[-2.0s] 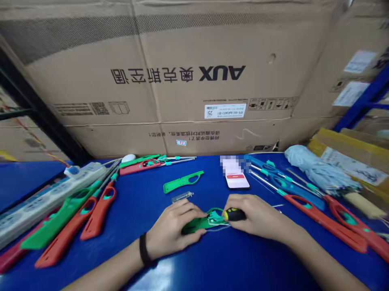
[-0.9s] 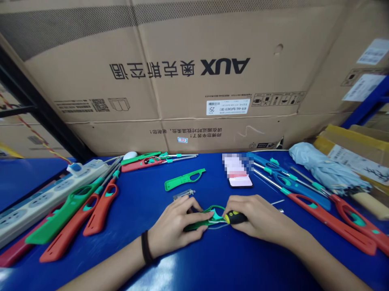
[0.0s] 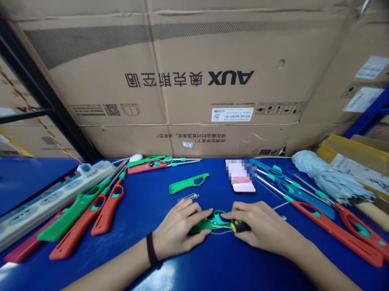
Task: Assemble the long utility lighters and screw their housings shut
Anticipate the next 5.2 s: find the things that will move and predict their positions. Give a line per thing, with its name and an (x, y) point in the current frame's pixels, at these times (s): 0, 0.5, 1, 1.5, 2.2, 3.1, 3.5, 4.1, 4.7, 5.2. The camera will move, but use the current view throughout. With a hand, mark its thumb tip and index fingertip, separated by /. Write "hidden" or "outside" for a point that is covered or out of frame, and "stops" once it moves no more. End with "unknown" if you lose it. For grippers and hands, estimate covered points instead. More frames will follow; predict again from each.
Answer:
green long lighter body with metal nozzle: (216, 221) (215, 222) (214, 221) (213, 222) (213, 221) (212, 219) (212, 220) (207, 220) (206, 219) (209, 220)
black and yellow screwdriver: (241, 226) (241, 235) (238, 230) (233, 239) (241, 220) (242, 228) (241, 222) (231, 233) (232, 226) (233, 221)
clear lighter fuel tank: (189, 197) (189, 197) (189, 197) (189, 197) (189, 197) (189, 197) (189, 197) (189, 197) (186, 197) (197, 217)
left hand: (208, 230)/(215, 211) (208, 230)/(214, 216) (208, 230)/(214, 216) (208, 230)/(213, 216) (208, 230)/(213, 215) (207, 227)/(211, 214) (208, 229)/(212, 216) (204, 245)/(205, 206) (187, 200)/(186, 197) (195, 221)/(198, 215)
right hand: (240, 229)/(221, 219) (241, 237)/(220, 228) (235, 235)/(215, 222) (227, 243)/(215, 221) (233, 221)/(226, 222) (232, 234)/(228, 231) (234, 224)/(227, 224) (219, 233)/(214, 228) (221, 225)/(216, 227) (223, 222)/(218, 222)

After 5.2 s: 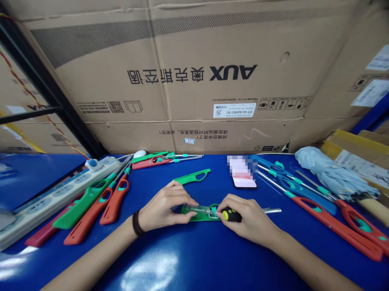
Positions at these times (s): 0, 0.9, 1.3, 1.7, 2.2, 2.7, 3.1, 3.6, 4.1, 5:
black and yellow screwdriver: (233, 215) (233, 216) (232, 216) (232, 218) (231, 218) (231, 221) (230, 222) (231, 218) (225, 221) (228, 222)
left hand: (196, 214)/(200, 208) (195, 214)/(201, 209) (196, 215)/(202, 209) (196, 217)/(203, 210) (196, 216)/(203, 209) (197, 217)/(205, 212) (198, 218)/(205, 213) (197, 215)/(203, 209) (191, 217)/(193, 213) (200, 226)/(208, 216)
right hand: (223, 215)/(219, 215) (224, 216)/(219, 216) (223, 216)/(219, 216) (223, 217)/(219, 217) (222, 217)/(218, 216) (223, 218)/(218, 218) (227, 218)/(218, 219) (224, 216)/(217, 216) (218, 219)/(210, 217) (218, 220)/(210, 215)

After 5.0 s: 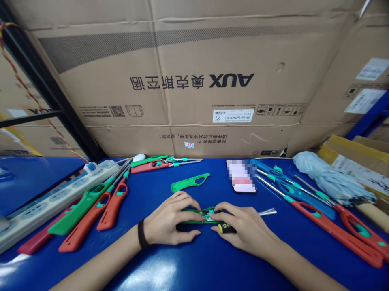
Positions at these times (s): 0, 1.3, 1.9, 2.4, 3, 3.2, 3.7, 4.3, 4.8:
green long lighter body with metal nozzle: (207, 217) (210, 217) (209, 214) (214, 214) (215, 218) (213, 219) (214, 223) stops
green lighter housing cover: (190, 182) (190, 182) (190, 182) (190, 182) (190, 182) (190, 182) (190, 182) (191, 182) (183, 174)
black and yellow screwdriver: (228, 228) (226, 228) (228, 225) (234, 225) (237, 224) (236, 225) (237, 228) (239, 224) (246, 210)
clear lighter fuel tank: (196, 217) (200, 219) (198, 216) (203, 216) (201, 220) (201, 221) (200, 226) stops
left hand: (200, 232)/(208, 222) (203, 222)/(207, 224) (194, 233)/(206, 215) (198, 229)/(201, 221) (182, 215)/(185, 204) (177, 213)/(176, 211) (177, 210)/(178, 211) (180, 193)/(180, 189) (171, 180)/(169, 181)
right hand: (218, 225)/(210, 220) (222, 228)/(214, 224) (225, 227)/(216, 223) (231, 227)/(220, 223) (226, 223)/(221, 223) (226, 224)/(223, 225) (226, 229)/(224, 229) (225, 231)/(226, 226) (229, 213)/(230, 212)

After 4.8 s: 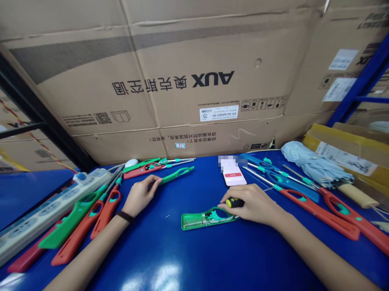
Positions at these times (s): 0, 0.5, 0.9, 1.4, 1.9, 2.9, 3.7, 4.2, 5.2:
green lighter housing cover: (174, 175) (174, 174) (195, 197) (189, 193) (189, 194) (189, 194) (189, 194) (182, 193) (198, 204)
black and yellow screwdriver: (236, 203) (238, 196) (245, 197) (251, 203) (248, 205) (248, 212) (230, 191) (231, 195) (233, 206)
left hand: (163, 181)/(162, 183) (169, 185)/(163, 184) (181, 207)/(176, 206) (181, 194)/(182, 187) (206, 224)/(211, 212) (203, 220)/(207, 209) (180, 199)/(187, 193) (175, 197)/(173, 193) (188, 207)/(196, 198)
right hand: (220, 208)/(222, 206) (224, 198)/(222, 195) (231, 211)/(229, 197) (244, 216)/(244, 213) (243, 216)/(242, 214) (249, 218)/(235, 218) (219, 193)/(214, 188) (223, 195)/(216, 194) (221, 214)/(210, 195)

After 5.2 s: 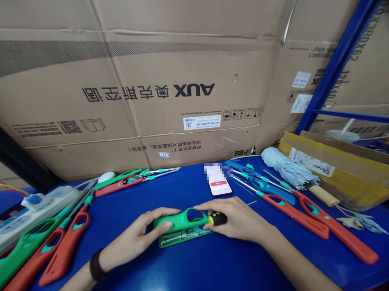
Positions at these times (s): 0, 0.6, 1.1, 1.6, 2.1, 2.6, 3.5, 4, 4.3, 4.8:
green lighter housing cover: (182, 221) (184, 231) (186, 232) (186, 232) (185, 232) (185, 231) (185, 231) (185, 231) (186, 229) (187, 228)
left hand: (171, 226)/(181, 214) (176, 248)/(181, 227) (176, 251)/(180, 228) (176, 251)/(177, 231) (174, 250)/(175, 230) (176, 248)/(175, 230) (175, 245)/(180, 228) (176, 247)/(180, 228) (176, 238)/(181, 223) (180, 241)/(182, 228)
right hand: (207, 230)/(195, 210) (213, 235)/(204, 225) (211, 239)/(206, 228) (212, 236)/(209, 231) (210, 237)/(207, 231) (210, 231)/(208, 228) (211, 232)/(206, 230) (211, 230)/(205, 232) (208, 232)/(204, 227) (210, 230)/(205, 224)

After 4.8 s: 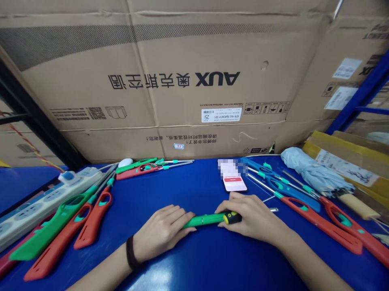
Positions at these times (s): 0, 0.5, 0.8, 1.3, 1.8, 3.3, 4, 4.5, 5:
green long lighter body with metal nozzle: (204, 221) (205, 217) (205, 218) (200, 225) (202, 222) (198, 232) (198, 228) (197, 215) (198, 218)
green lighter housing cover: (201, 218) (202, 213) (202, 214) (197, 230) (198, 226) (195, 230) (195, 225) (194, 212) (192, 215)
black and yellow screwdriver: (233, 217) (247, 206) (240, 212) (234, 221) (234, 221) (222, 237) (233, 224) (238, 212) (241, 212)
left hand: (195, 229)/(196, 217) (191, 224)/(193, 215) (192, 225)/(194, 216) (195, 237)/(193, 218) (195, 234)/(188, 217) (207, 236)/(204, 231) (206, 234)/(204, 224) (194, 221)/(191, 210) (194, 232)/(188, 212)
right hand: (223, 223)/(219, 216) (234, 222)/(228, 199) (226, 220)/(225, 212) (220, 232)/(222, 226) (220, 226)/(216, 220) (218, 235)/(215, 236) (219, 234)/(219, 228) (229, 216)/(228, 215) (228, 221)/(227, 212)

